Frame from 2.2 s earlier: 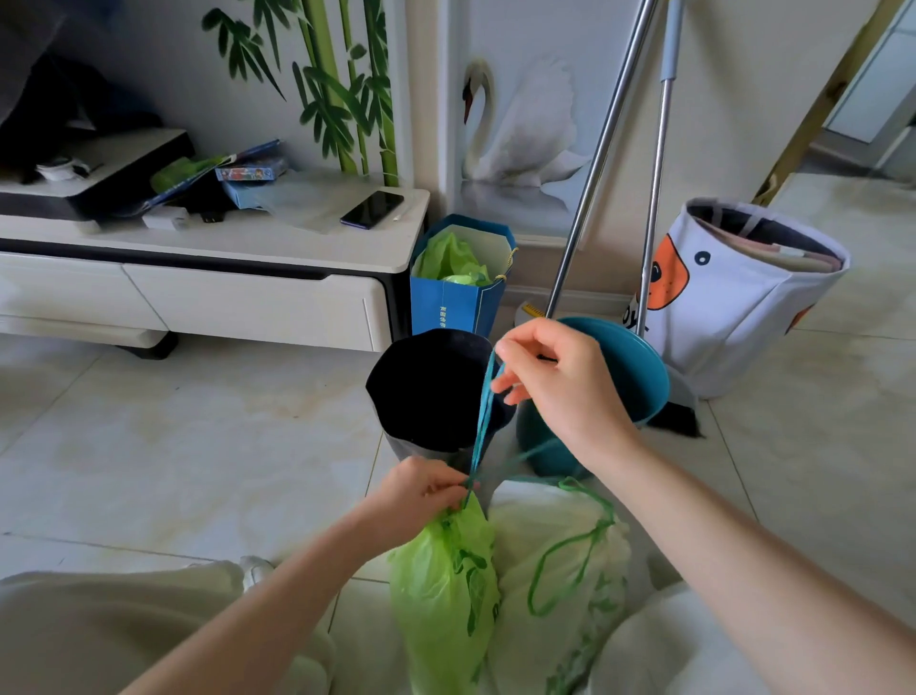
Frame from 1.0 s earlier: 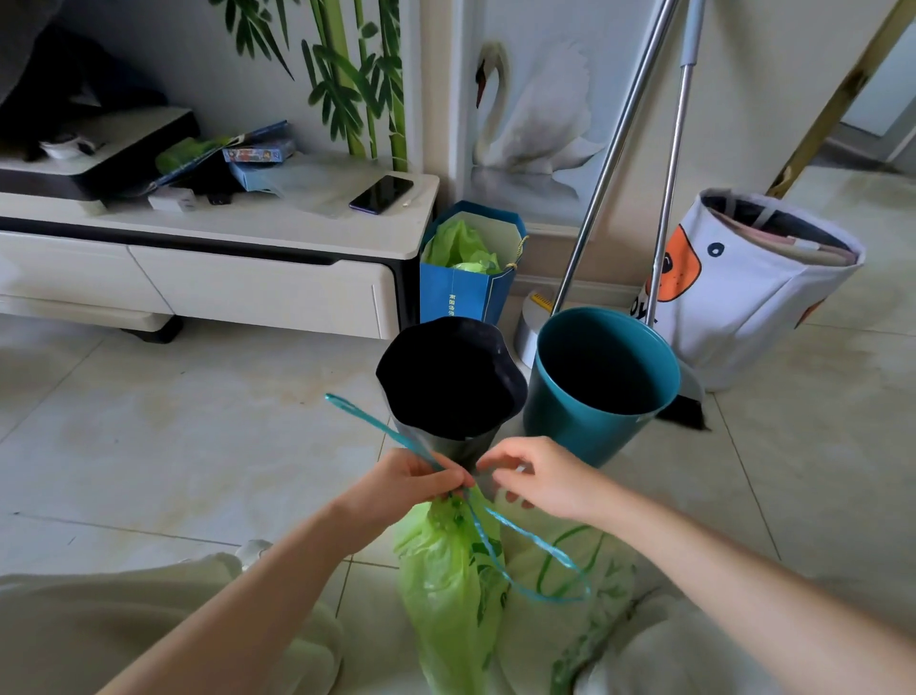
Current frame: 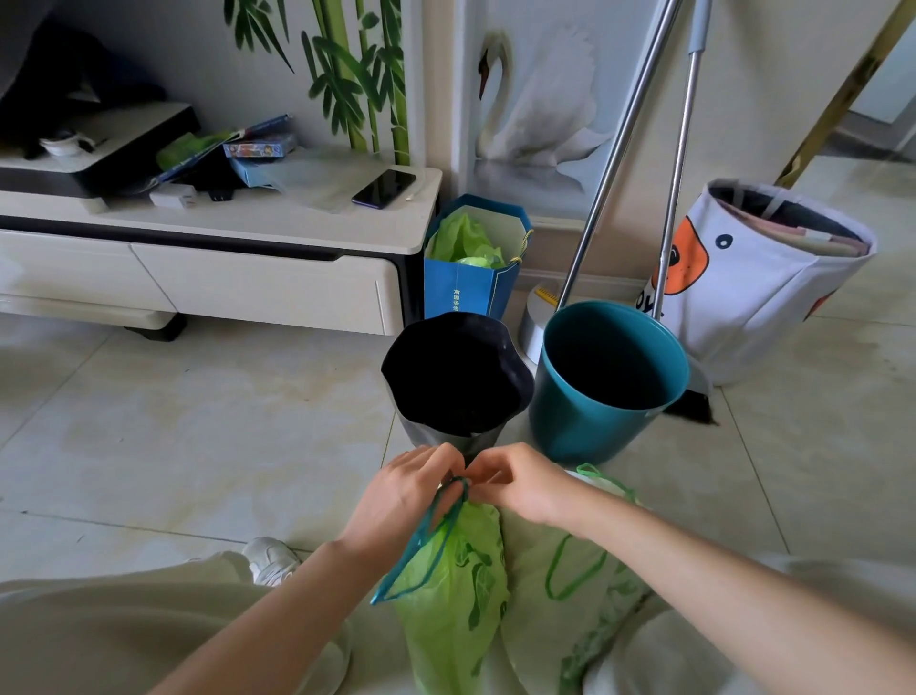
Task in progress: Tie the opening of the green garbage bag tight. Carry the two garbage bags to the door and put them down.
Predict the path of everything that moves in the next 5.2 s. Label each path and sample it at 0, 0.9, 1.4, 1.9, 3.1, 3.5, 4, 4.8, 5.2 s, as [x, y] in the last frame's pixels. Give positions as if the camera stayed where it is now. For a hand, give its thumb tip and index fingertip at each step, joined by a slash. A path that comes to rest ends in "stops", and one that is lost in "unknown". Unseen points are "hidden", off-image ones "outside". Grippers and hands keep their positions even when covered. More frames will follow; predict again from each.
green garbage bag: [451, 595] [450, 563] [453, 579] [450, 590] [453, 562] [459, 570] [465, 568] [477, 593] [602, 637]
white garbage bag with green drawstring: [572, 588] [572, 588] [572, 588] [572, 588] [572, 588] [583, 592] [590, 585] [629, 649] outside
left hand: [461, 476]/[453, 475] [466, 475]/[461, 477] [446, 487]/[452, 486] [386, 497]/[387, 496] [455, 335]/[470, 337] [497, 351]/[511, 354] [502, 368]/[520, 370] [534, 376]/[529, 413] [725, 358]/[730, 404]
right hand: [463, 488]/[454, 480] [526, 445]/[548, 447] [539, 398]/[561, 408] [564, 423]/[580, 425] [533, 413]/[515, 410] [598, 543]/[591, 527] [630, 490]/[634, 486] [675, 438]/[699, 452] [898, 401]/[905, 423]

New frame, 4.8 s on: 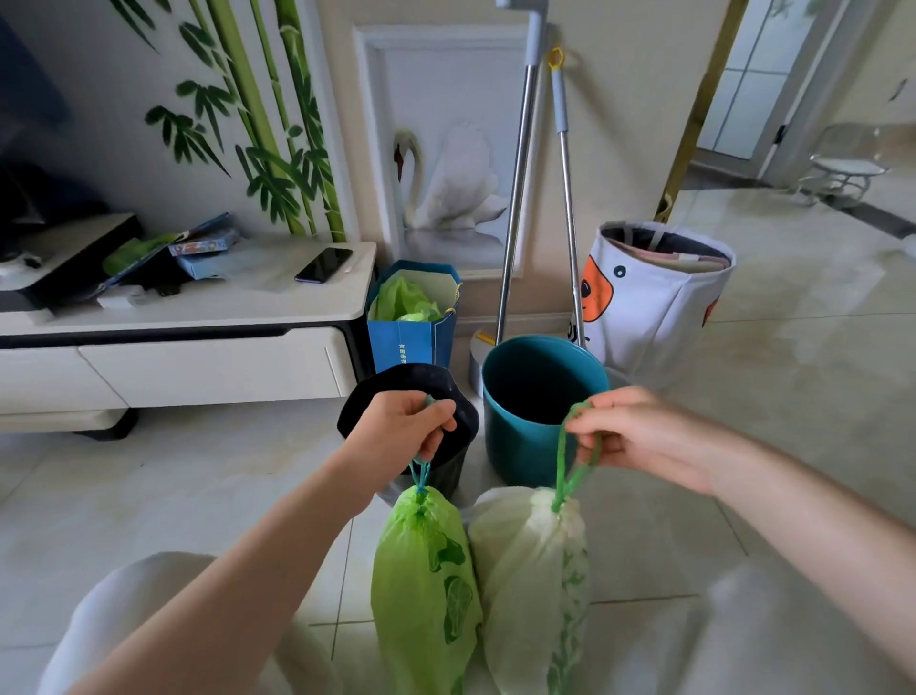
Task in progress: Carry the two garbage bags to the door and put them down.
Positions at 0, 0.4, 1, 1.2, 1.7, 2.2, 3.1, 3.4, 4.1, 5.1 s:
green garbage bag: [425, 590] [520, 595] [791, 499] [820, 427] outside outside hidden hidden hidden hidden
white garbage bag with green drawstring: [531, 590] [638, 604] [907, 546] [906, 488] outside outside hidden hidden hidden hidden
left hand: [450, 401]/[451, 431] [576, 361]/[583, 394] [861, 300]/[866, 322] [902, 278]/[912, 295] outside outside unknown
right hand: [566, 431]/[581, 437] [694, 372]/[698, 386] outside outside outside outside unknown

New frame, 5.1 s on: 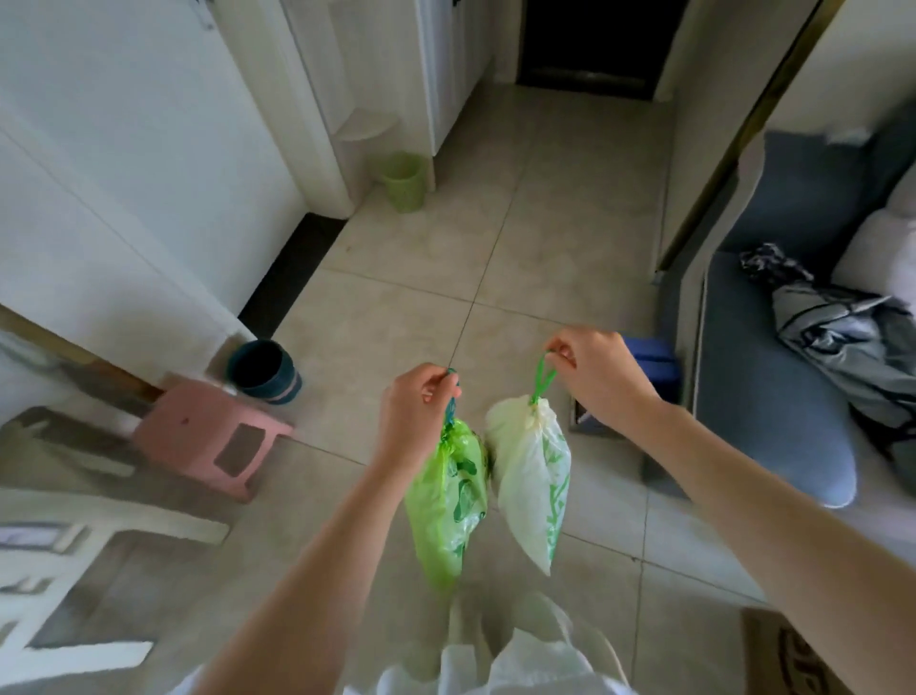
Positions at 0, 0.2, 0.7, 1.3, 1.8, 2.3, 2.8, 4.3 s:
green garbage bag: [447, 499] [463, 391] [505, 209] [515, 90] [543, 26] outside outside outside
white garbage bag with green drawstring: [530, 477] [536, 374] [563, 208] [561, 83] [584, 18] outside outside outside
left hand: [451, 376]/[457, 387] [473, 282]/[480, 289] [497, 135]/[504, 137] [529, 36]/[530, 45] outside outside outside outside
right hand: [554, 352]/[550, 357] [568, 262]/[565, 268] [575, 118]/[571, 125] [588, 16]/[584, 23] outside outside outside outside

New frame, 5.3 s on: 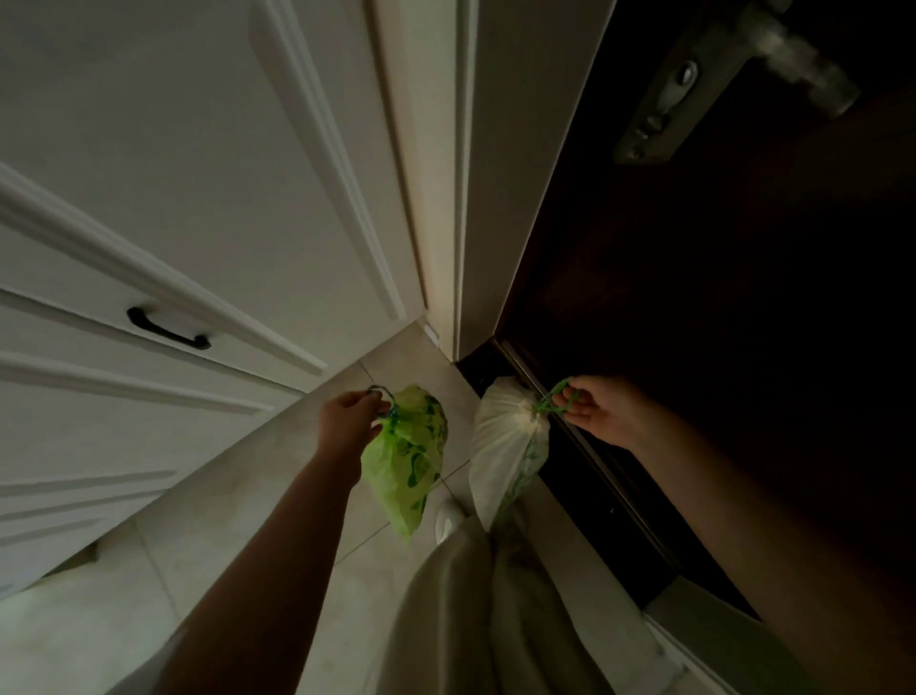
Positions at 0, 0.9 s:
green garbage bag: [405, 456] [422, 359]
white garbage bag with green drawstring: [507, 447] [467, 356]
left hand: [376, 395]/[383, 395] [409, 325]/[406, 323]
right hand: [566, 387]/[564, 394] [500, 313]/[496, 313]

